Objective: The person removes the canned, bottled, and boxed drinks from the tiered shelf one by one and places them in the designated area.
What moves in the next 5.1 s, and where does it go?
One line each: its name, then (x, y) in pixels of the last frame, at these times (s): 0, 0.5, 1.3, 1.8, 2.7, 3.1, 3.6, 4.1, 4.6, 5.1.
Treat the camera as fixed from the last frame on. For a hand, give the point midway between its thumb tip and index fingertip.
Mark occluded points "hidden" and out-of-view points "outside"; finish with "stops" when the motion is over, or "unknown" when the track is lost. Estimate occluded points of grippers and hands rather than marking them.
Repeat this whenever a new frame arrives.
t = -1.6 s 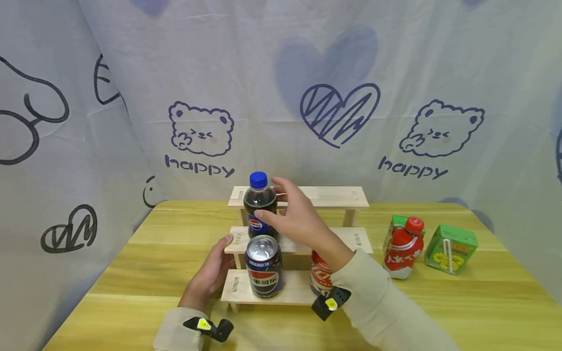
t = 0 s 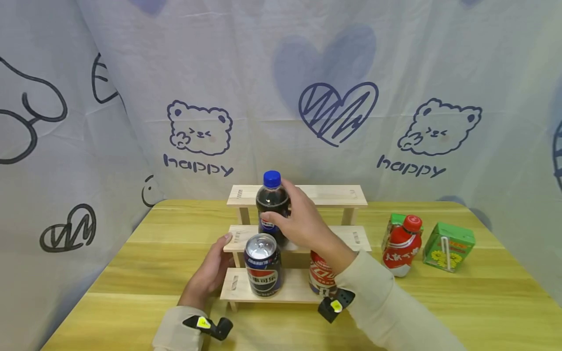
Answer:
Pepsi bottle with blue cap: (273, 209) (289, 210) (316, 208) (334, 208) (394, 228) (422, 246) (448, 261) (455, 263) stops
right hand: (267, 194) (284, 194) (310, 193) (328, 196) (385, 212) (412, 229) (440, 244) (451, 245) stops

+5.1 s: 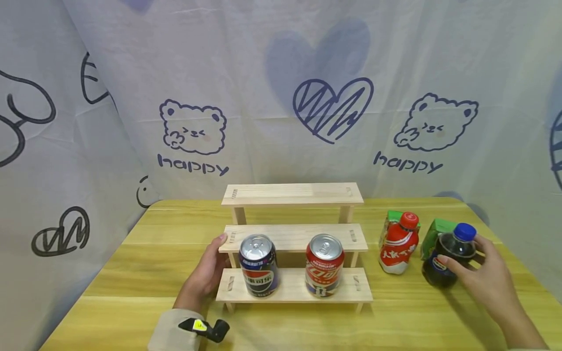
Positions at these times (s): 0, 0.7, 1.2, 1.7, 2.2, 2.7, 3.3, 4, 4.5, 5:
red Coca-Cola can: (324, 266) (324, 266) (324, 266) (324, 266) (325, 265) (325, 266) (335, 269) (360, 268) (384, 267) (401, 267)
right hand: (445, 241) (459, 231) (394, 237) (337, 246) (318, 249) (319, 251) (329, 253) (355, 253) (378, 252) (397, 252)

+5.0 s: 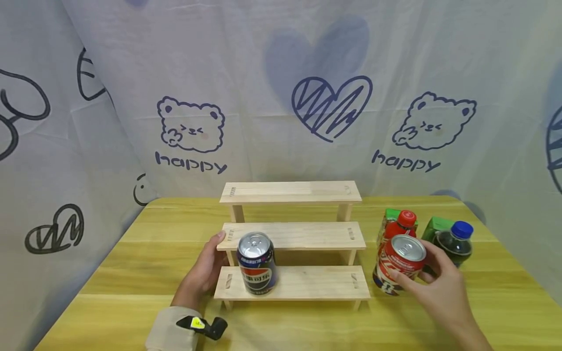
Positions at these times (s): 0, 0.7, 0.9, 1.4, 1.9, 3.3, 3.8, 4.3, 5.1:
right hand: (395, 250) (388, 258) (389, 258) (389, 257) (391, 253) (343, 249) (301, 255) (274, 255) (259, 258)

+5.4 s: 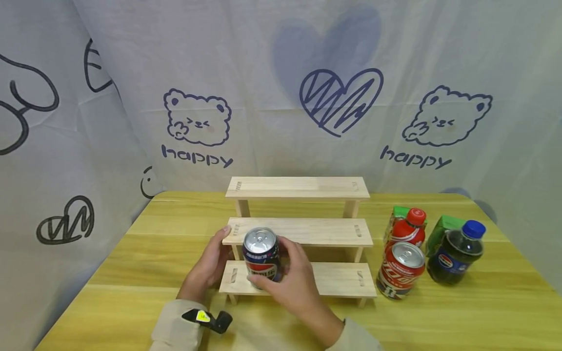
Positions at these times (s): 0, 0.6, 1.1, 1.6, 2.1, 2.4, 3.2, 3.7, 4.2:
blue Pepsi can: (262, 258) (262, 258) (270, 262) (296, 264) (327, 275) (344, 282) (417, 305) (454, 295) (452, 286)
right hand: (261, 251) (261, 250) (268, 252) (291, 255) (321, 264) (337, 271) (407, 290) (447, 283) (446, 277)

